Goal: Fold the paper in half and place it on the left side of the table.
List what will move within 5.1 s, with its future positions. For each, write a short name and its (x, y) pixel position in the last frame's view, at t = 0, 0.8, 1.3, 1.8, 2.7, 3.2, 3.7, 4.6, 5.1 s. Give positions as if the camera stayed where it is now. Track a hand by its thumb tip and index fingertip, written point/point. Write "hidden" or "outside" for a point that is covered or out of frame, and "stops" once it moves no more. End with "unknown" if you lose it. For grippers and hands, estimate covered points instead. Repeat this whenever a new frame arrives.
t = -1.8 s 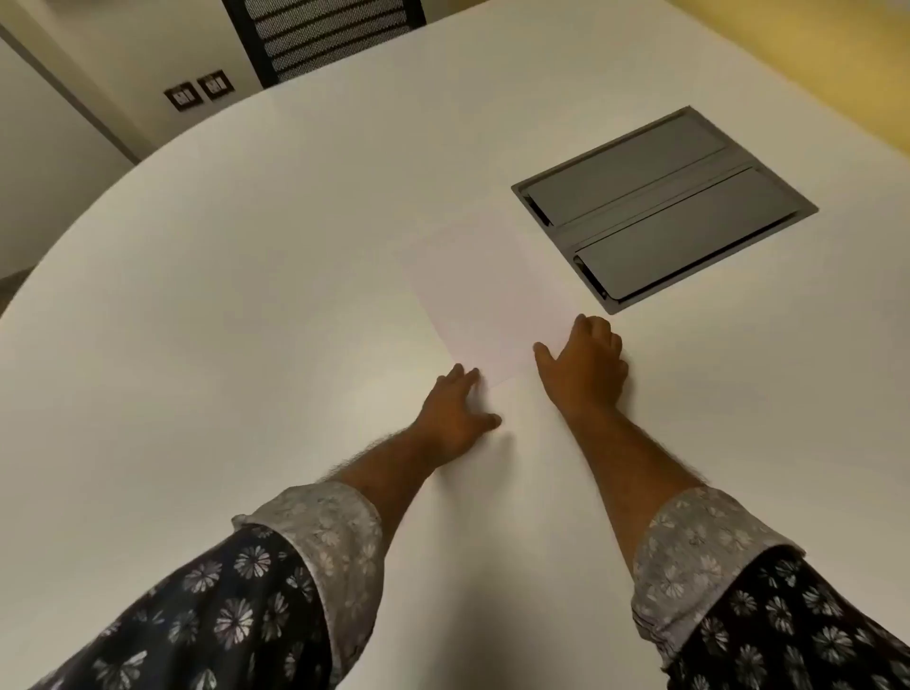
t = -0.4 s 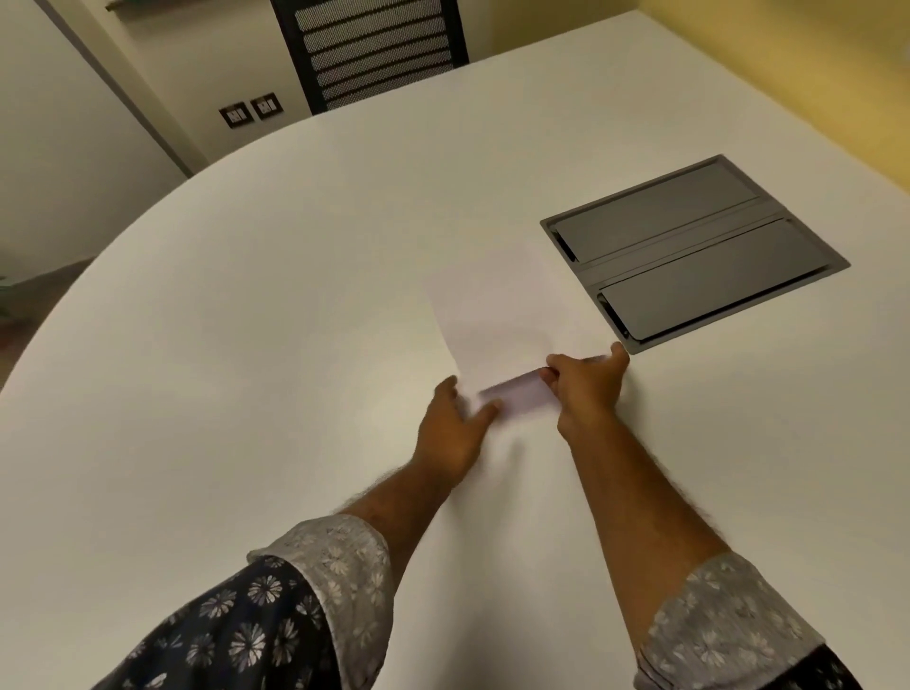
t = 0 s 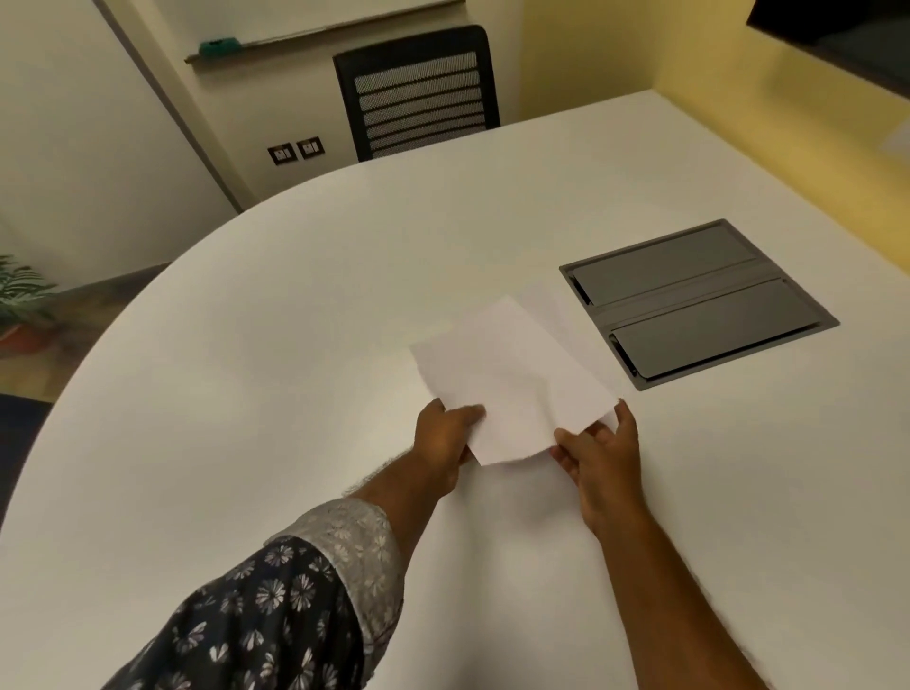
white sheet of paper: (512, 381) (260, 463) (123, 484) (93, 450) (147, 461) (153, 453) (166, 455) stops
left hand: (482, 409)/(476, 397) (172, 532)/(169, 500) (16, 608)/(22, 551) outside (51, 518)/(54, 485) (51, 556)/(63, 507) (62, 563)/(75, 507) (60, 573)/(62, 509) (81, 594)/(87, 530)
right hand: (557, 433)/(613, 399) (329, 541)/(330, 530) (166, 567)/(155, 560) (41, 602)/(50, 594) (97, 552)/(123, 518) (122, 549)/(153, 488) (137, 552)/(164, 489) (100, 620)/(137, 541) (135, 640)/(191, 561)

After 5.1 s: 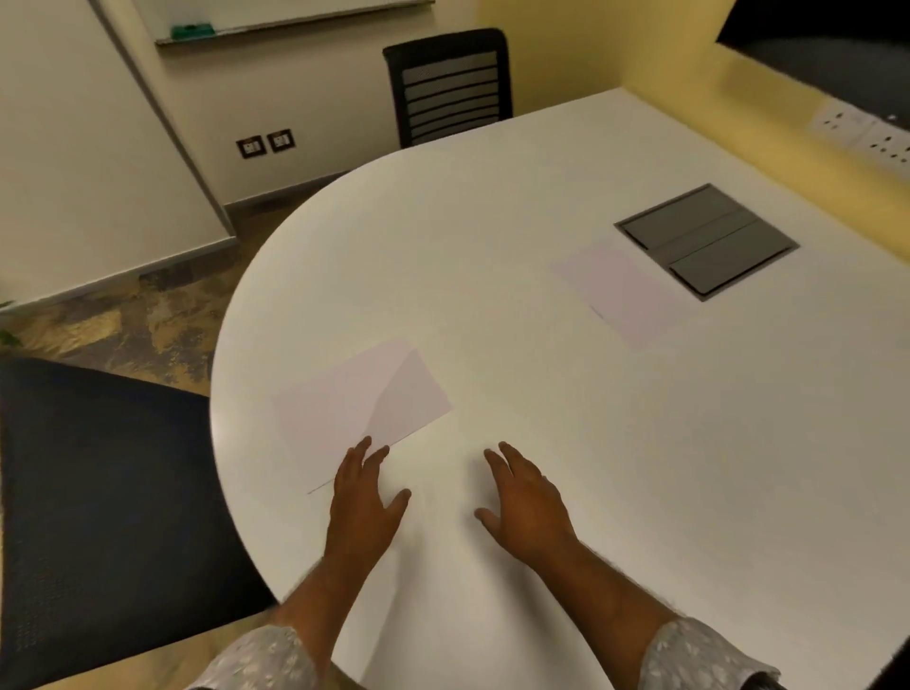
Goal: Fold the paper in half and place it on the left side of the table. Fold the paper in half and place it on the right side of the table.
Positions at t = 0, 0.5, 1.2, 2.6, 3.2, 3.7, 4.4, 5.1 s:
left hand: (409, 491)/(387, 447) (569, 502)/(544, 464) (667, 478)/(650, 452) (659, 345)/(631, 324) (655, 347)/(629, 321) stops
right hand: (483, 503)/(495, 445) (635, 489)/(635, 446) (704, 486)/(711, 458) (680, 321)/(691, 305) (674, 315)/(694, 298) (675, 318)/(688, 294) (691, 300)/(696, 297) (708, 294)/(705, 290)

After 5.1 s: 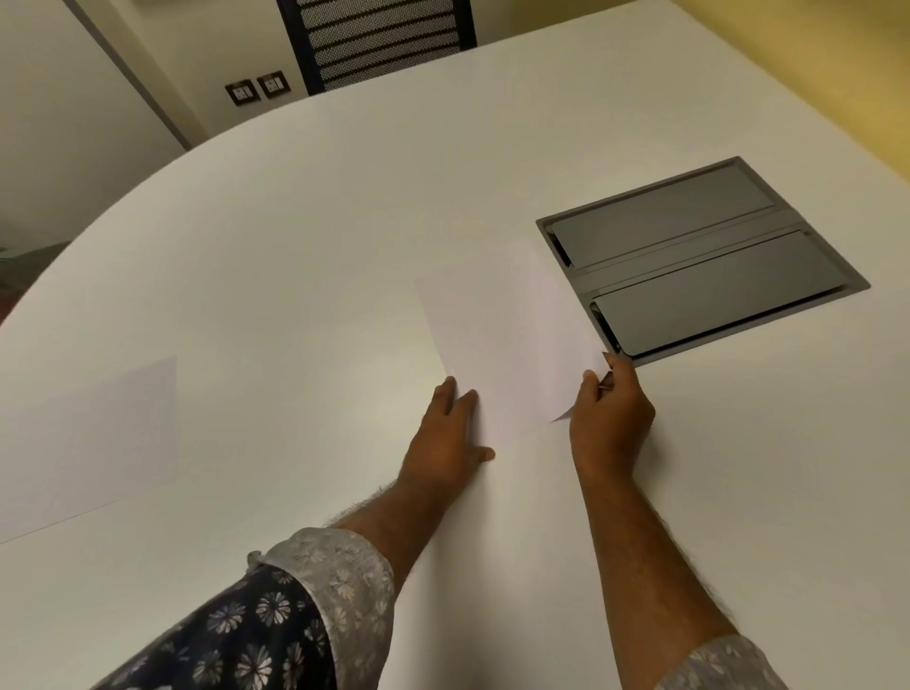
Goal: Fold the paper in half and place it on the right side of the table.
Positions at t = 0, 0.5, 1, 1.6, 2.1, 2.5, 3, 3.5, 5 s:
white sheet of paper: (512, 337) (529, 339) (514, 428) outside outside outside outside outside outside
left hand: (488, 447)/(465, 384) (495, 414)/(447, 364) (431, 459)/(435, 437) outside outside outside outside outside outside
right hand: (599, 372)/(603, 361) (636, 377)/(630, 372) (673, 513)/(669, 500) outside outside outside outside outside outside

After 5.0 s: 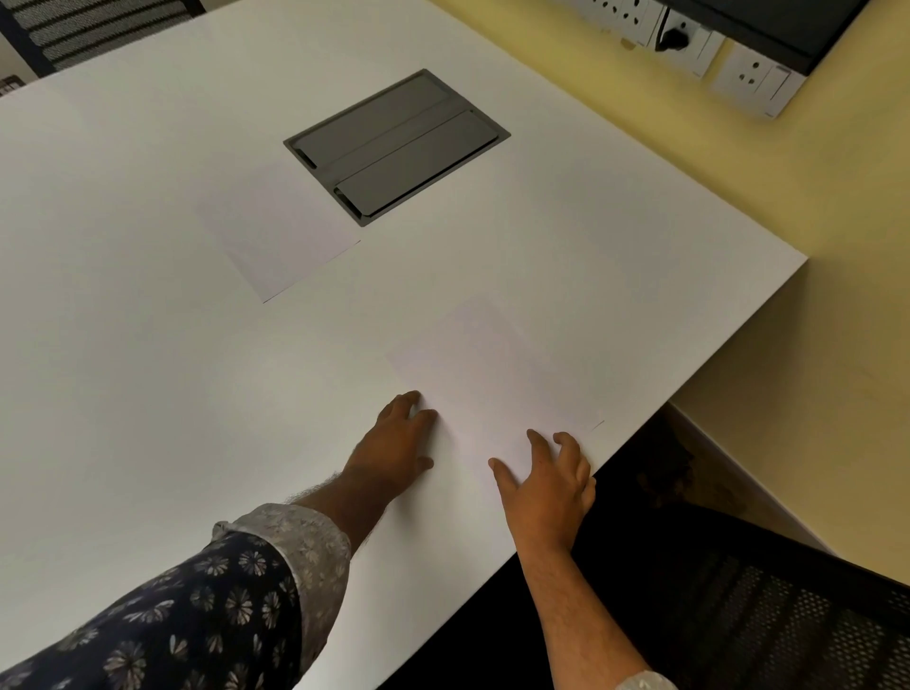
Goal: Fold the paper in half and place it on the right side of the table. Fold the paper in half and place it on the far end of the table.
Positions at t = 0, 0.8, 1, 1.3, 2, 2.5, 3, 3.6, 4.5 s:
left hand: (427, 458)/(429, 409) (401, 474)/(392, 413) (321, 490)/(305, 439) (170, 563)/(155, 527) outside outside outside outside outside
right hand: (494, 458)/(533, 431) (469, 444)/(506, 425) (408, 438)/(443, 411) (324, 480)/(332, 451) outside outside outside outside outside

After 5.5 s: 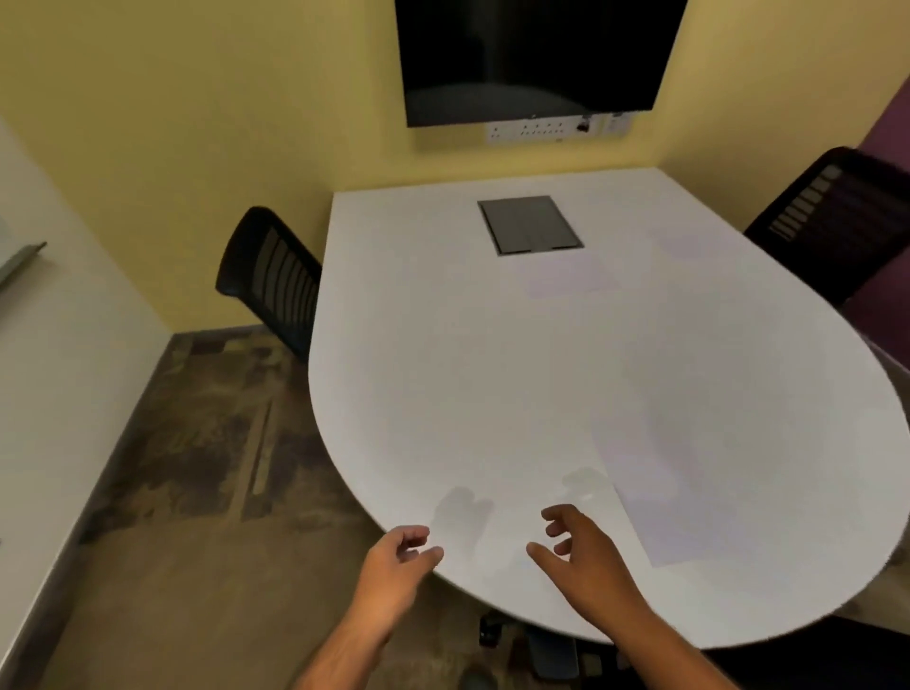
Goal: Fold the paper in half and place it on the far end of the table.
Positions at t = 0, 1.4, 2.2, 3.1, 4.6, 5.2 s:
white sheet of paper: (564, 275) (564, 275) (558, 277) (550, 286) (512, 282) (431, 253)
left hand: (438, 544)/(430, 528) (462, 306)/(464, 298) (523, 293)/(527, 264) (513, 289)/(509, 272) (461, 283)/(464, 254) (375, 263)/(360, 258)
right hand: (528, 540)/(541, 513) (487, 320)/(504, 317) (503, 308)/(518, 304) (511, 302)/(537, 305) (525, 274)/(534, 280) (434, 262)/(441, 262)

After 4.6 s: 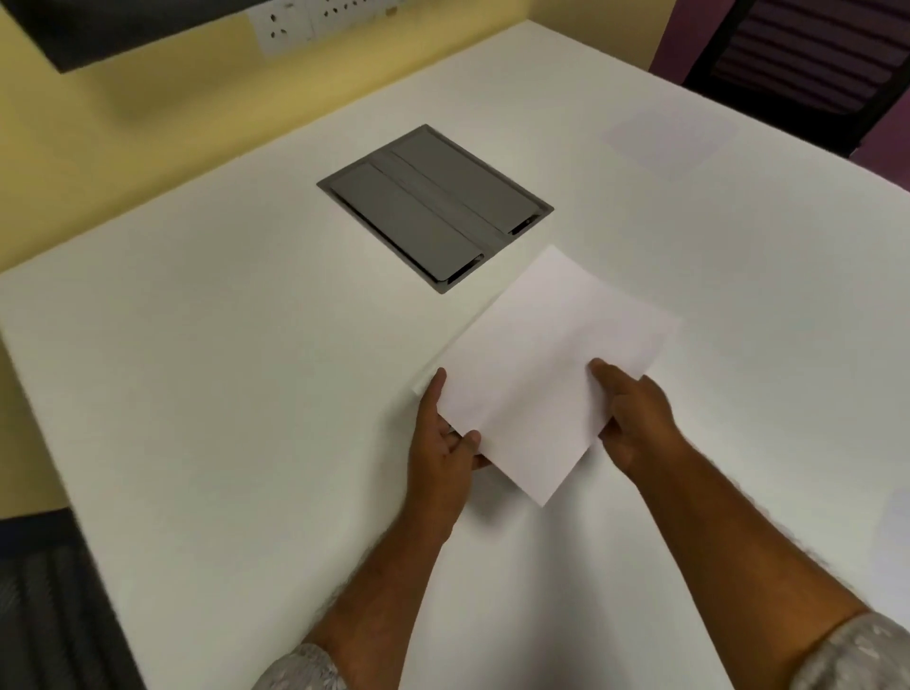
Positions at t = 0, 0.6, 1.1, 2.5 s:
white sheet of paper: (545, 370) (335, 415) (296, 495) (294, 477)
left hand: (466, 440)/(438, 375) (246, 543)/(187, 534) (221, 576)/(154, 573) (266, 637)/(246, 585)
right hand: (590, 364)/(597, 357) (396, 446)/(401, 422) (346, 496)/(362, 463) (372, 543)/(375, 484)

